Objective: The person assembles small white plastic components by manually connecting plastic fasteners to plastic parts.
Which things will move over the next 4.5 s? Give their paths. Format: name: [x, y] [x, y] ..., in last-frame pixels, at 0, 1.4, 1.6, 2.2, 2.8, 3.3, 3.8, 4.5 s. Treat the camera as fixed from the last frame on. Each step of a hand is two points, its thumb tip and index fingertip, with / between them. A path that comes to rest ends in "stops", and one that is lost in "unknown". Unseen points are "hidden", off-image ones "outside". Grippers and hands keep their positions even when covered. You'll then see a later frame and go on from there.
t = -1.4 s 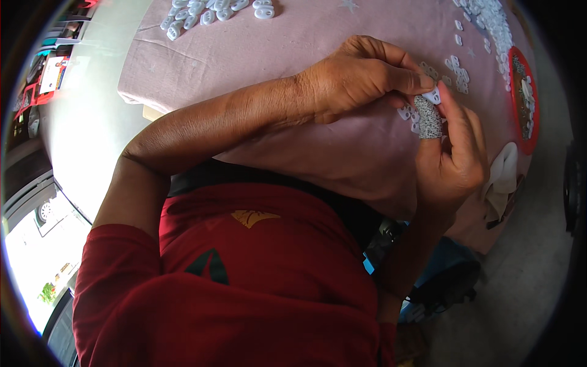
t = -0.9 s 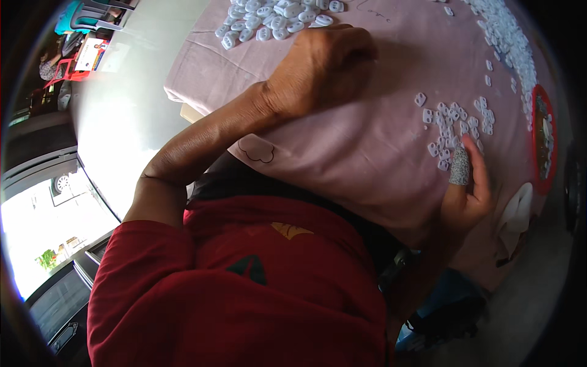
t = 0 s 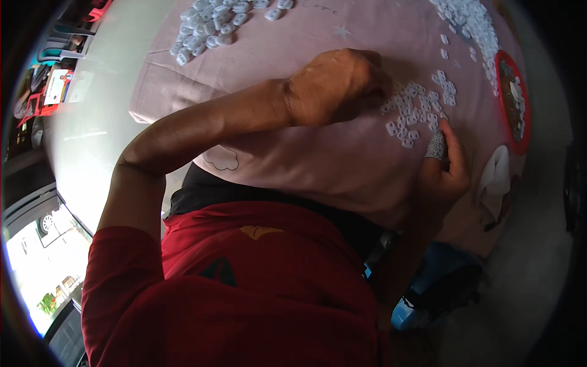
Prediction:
handful of white plastic parts: hidden hidden [457, 26] [441, 45] [409, 83] stops
left hand: [379, 100]/[384, 91] [434, 6]/outside [448, 29]/[447, 17] [421, 94]/[433, 89] [386, 92]/[397, 74] [379, 114]/[381, 103] [383, 115]/[392, 107] [381, 120]/[387, 112]
right hand: [440, 151]/[443, 121] [442, 142]/[445, 125] [442, 150]/[445, 130] [449, 152]/[451, 127] [426, 148]/[419, 114] [458, 193]/[464, 168] [456, 174]/[457, 154] [462, 168]/[464, 155]

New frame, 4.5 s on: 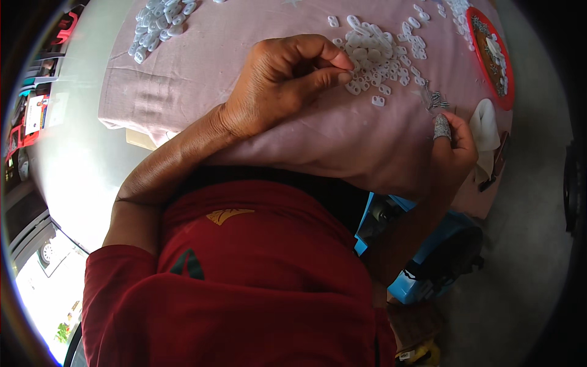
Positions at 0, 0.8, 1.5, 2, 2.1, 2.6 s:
small white plastic clip part: hidden [328, 46] [354, 90] [355, 92] stops
left hand: [340, 78]/[346, 69] [318, 34]/[329, 35] [347, 93]/[358, 86] [348, 95]/[357, 89] [348, 97]/[358, 90] [347, 101]/[357, 94]
right hand: [443, 124]/[444, 111] [430, 115]/[431, 96] [375, 114]/[375, 95] [371, 113]/[373, 94] [372, 115]/[375, 94] [369, 121]/[372, 99]

